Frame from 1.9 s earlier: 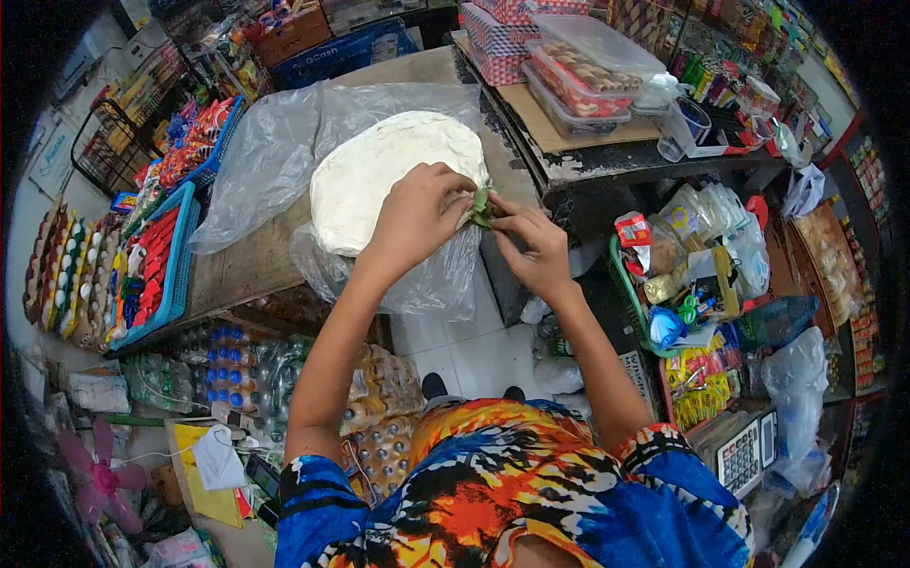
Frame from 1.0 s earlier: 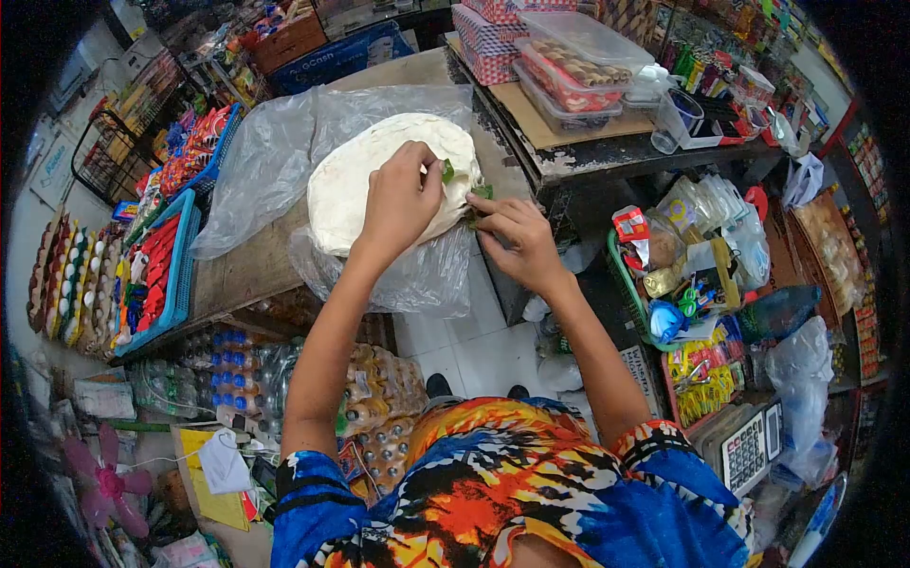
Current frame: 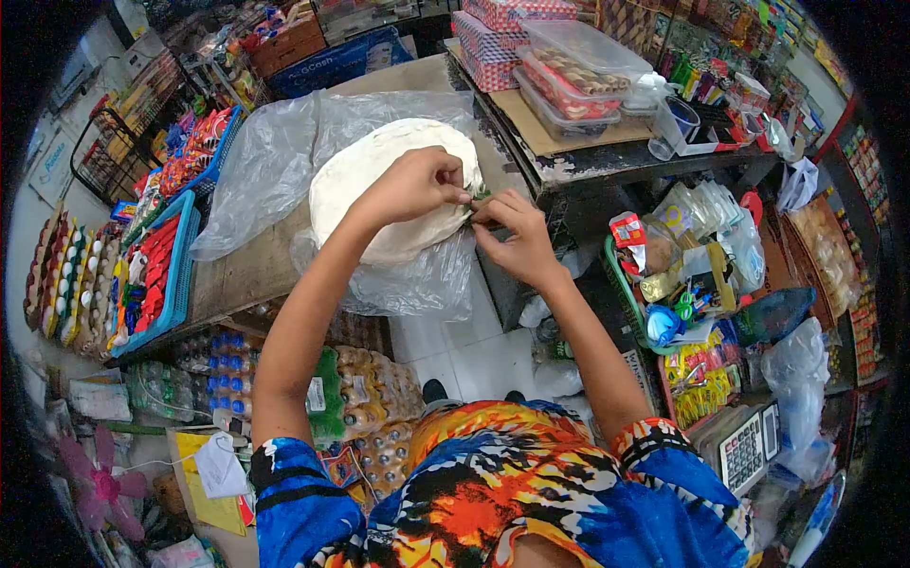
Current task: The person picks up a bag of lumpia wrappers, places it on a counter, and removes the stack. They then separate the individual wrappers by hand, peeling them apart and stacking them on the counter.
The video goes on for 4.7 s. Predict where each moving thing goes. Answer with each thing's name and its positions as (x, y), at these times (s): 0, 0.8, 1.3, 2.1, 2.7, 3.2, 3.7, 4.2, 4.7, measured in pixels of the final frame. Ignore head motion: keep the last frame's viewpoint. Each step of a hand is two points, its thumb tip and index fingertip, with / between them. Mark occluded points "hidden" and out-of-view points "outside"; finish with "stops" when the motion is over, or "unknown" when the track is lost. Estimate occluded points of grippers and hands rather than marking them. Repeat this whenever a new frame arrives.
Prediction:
green leaf strip: (476, 197) (402, 152) (374, 137) (330, 71) (311, 12) (360, 73) (401, 127) (403, 135) (303, 317)
bunch of round lumpia wrappers: (387, 182) (389, 188) (361, 178) (333, 115) (308, 54) (335, 113) (365, 173) (375, 177) (362, 169)
left hand: (459, 199)/(454, 188) (382, 128)/(377, 118) (343, 114)/(342, 118) (419, 219)/(414, 180) (420, 222)/(416, 182) unknown
right hand: (482, 228)/(483, 220) (476, 226)/(460, 210) (396, 147)/(374, 86) (319, 83)/(327, 66) outside unknown

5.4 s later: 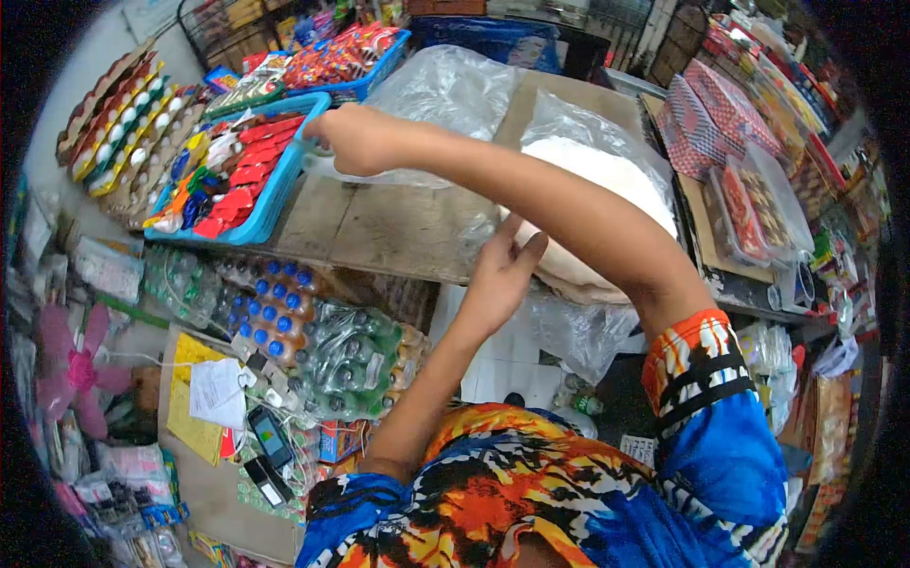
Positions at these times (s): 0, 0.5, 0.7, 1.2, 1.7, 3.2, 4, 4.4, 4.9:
green leaf strip: (405, 262) (358, 218) stops
bunch of round lumpia wrappers: (594, 192) (594, 217) (605, 217) (610, 228) (613, 228) (620, 224) (619, 218) (637, 218) (599, 203)
left hand: (538, 244)/(530, 211) (541, 277)/(559, 246) (578, 290)/(584, 257) (604, 329)/(608, 299) (615, 299)/(610, 294) (617, 289)/(607, 282) (611, 278)/(598, 270) (633, 269)/(624, 243) (556, 176)/(563, 176)
right hand: (334, 157)/(313, 140) (648, 282)/(628, 272) (630, 330)/(611, 332) (657, 298)/(653, 290) (640, 312)/(631, 309) (618, 311)/(611, 322) (626, 286)/(616, 295) (638, 252)/(630, 257) (651, 246)/(652, 269)

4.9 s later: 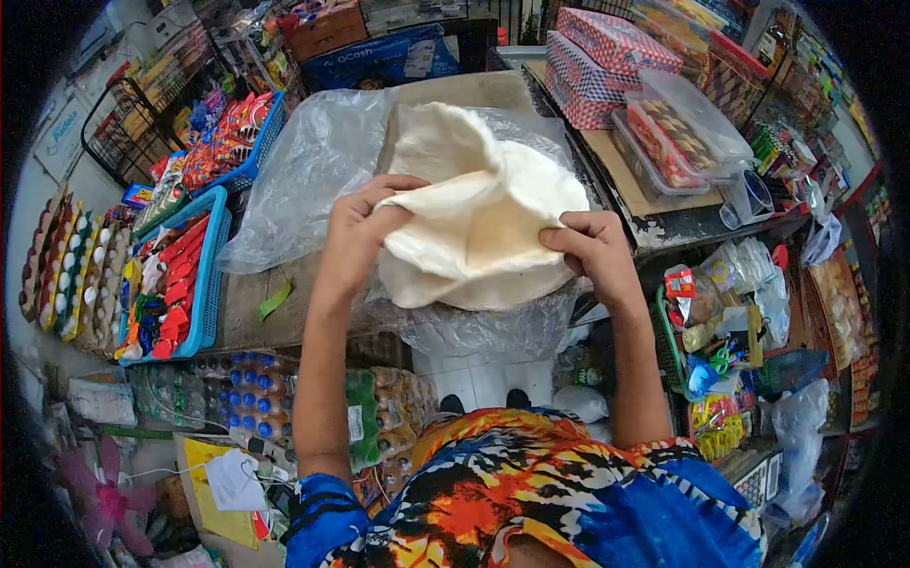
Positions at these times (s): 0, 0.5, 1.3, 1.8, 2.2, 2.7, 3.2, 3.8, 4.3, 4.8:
bunch of round lumpia wrappers: (469, 213) (476, 229) (464, 286) (444, 275) (425, 268) (334, 292) (205, 364) (280, 223) (481, 245) (502, 253)
bunch of round lumpia wrappers: (529, 220) (521, 244) (522, 301) (512, 259) (524, 213) (513, 201) (613, 170) (484, 172) stops
left hand: (411, 206)/(425, 200) (454, 227)/(455, 208) (399, 265)/(400, 257) (385, 255)/(378, 242) (360, 214)/(363, 211) (235, 271)/(243, 260) (153, 341)/(169, 314) (267, 141)/(277, 120) (540, 282)/(516, 273) (460, 245)/(446, 250)
right hand: (545, 233)/(557, 255) (513, 157)/(516, 145) (437, 242)/(434, 230) (481, 200)/(483, 185) (550, 148)/(542, 155) (604, 126)/(584, 128) (631, 88)/(604, 92) (606, 201)/(574, 224) (566, 262)/(553, 259) (571, 289)/(565, 267)

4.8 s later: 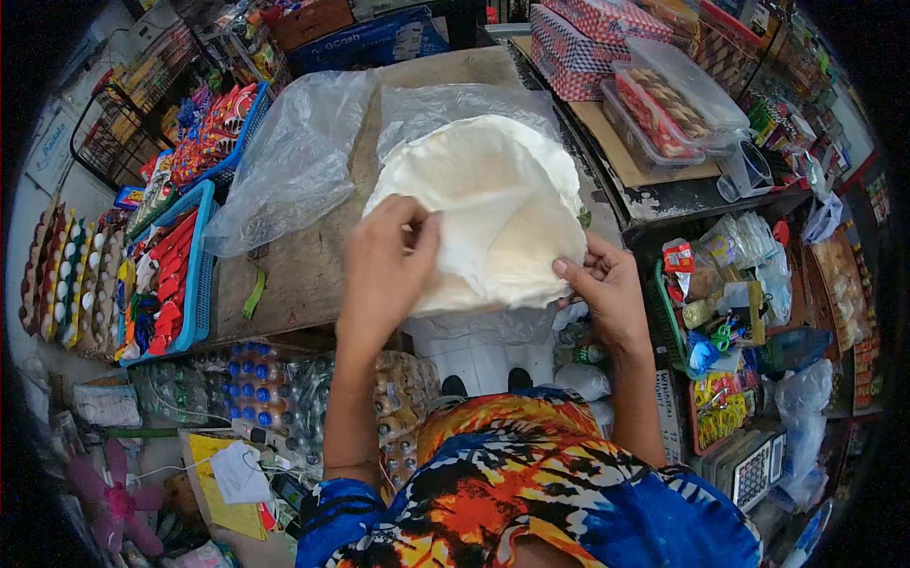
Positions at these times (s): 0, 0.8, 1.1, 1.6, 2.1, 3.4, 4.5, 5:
bunch of round lumpia wrappers: (483, 227) (471, 260) (480, 262) (488, 262) (462, 263) (490, 218) (498, 185) (491, 187)
single thin lumpia wrapper: (462, 241) (492, 220) (500, 222) (435, 282) (466, 247) (395, 232) (225, 275) (207, 177)
left hand: (438, 220)/(425, 226) (514, 248)/(476, 208) (500, 225)/(474, 211) (425, 226)/(416, 211) (488, 223)/(464, 197) (345, 193)/(339, 206) (138, 281)/(146, 292) (175, 51)/(182, 54)
right hand: (559, 263)/(553, 240) (529, 211)/(524, 172) (540, 235)/(538, 183) (545, 228)/(540, 198) (512, 195)/(508, 198) (556, 151)/(550, 157) (578, 129)/(573, 136) (572, 130)/(569, 136)

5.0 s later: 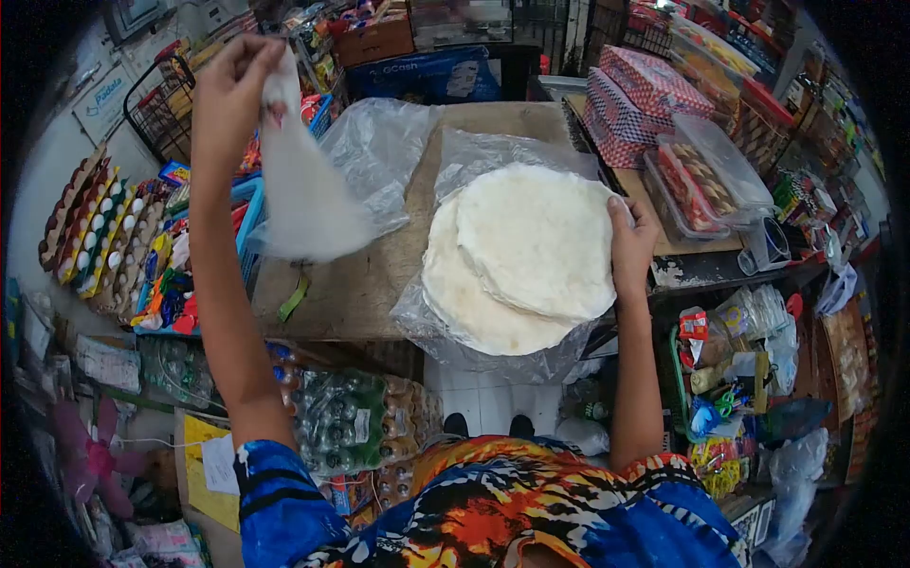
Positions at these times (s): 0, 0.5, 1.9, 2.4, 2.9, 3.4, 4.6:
bunch of round lumpia wrappers: (536, 241) (538, 242) (555, 239) (556, 240) (544, 244) (539, 238) (542, 290)
single thin lumpia wrapper: (306, 185) (383, 149) stops
single thin lumpia wrapper: hidden hidden hidden hidden (559, 282) (556, 284) (505, 298)
left hand: (275, 49)/(276, 53) (318, 130)/(305, 127) (591, 315)/(585, 299) (586, 299)/(581, 293) (537, 272)/(533, 266) (559, 285)/(556, 260) (531, 248)/(525, 221)
right hand: (616, 199)/(612, 204) (615, 202)/(613, 204) (607, 302)/(602, 297) (604, 300)/(599, 299) (599, 293)/(601, 301) (586, 276)/(595, 271) (567, 252)/(567, 241)

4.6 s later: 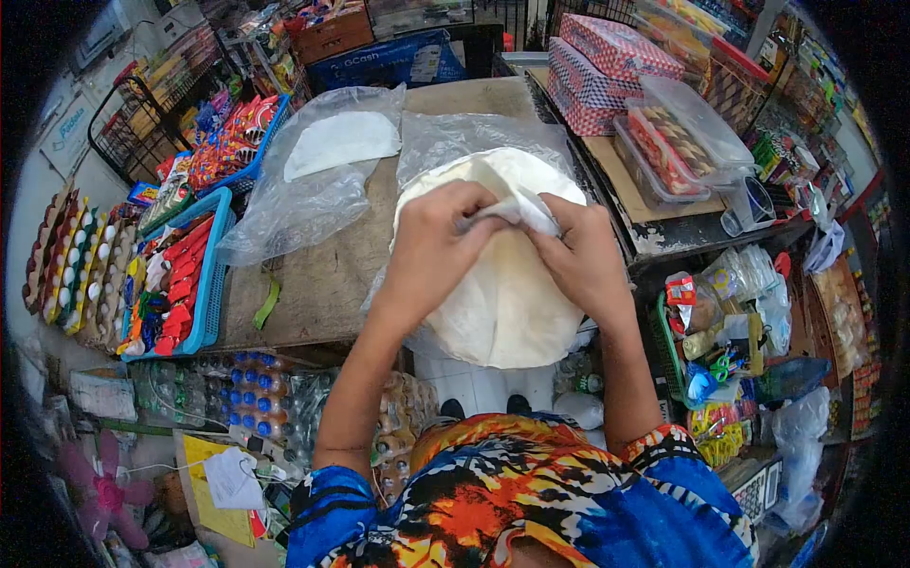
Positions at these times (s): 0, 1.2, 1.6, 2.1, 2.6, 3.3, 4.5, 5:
bunch of round lumpia wrappers: (512, 270) (615, 256) (613, 269) (534, 232) (469, 234) (463, 246) (460, 239) (448, 258)
single thin lumpia wrapper: (466, 284) (263, 230) (319, 106) (319, 159) stops
single thin lumpia wrapper: hidden hidden hidden hidden hidden hidden (483, 224) (465, 241)
left hand: (496, 227)/(487, 199) (230, 181)/(239, 176) (258, 97)/(263, 101) (320, 123)/(340, 109) (377, 239)/(368, 213) (414, 310)/(380, 269) (394, 279)/(387, 252) (406, 216)/(394, 191)
right hand: (535, 227)/(534, 215) (671, 194)/(656, 204) (670, 218)/(650, 220) (550, 140)/(519, 162) (513, 178)/(516, 162) (433, 297)/(442, 285) (498, 181)/(515, 182) (474, 215)/(456, 191)

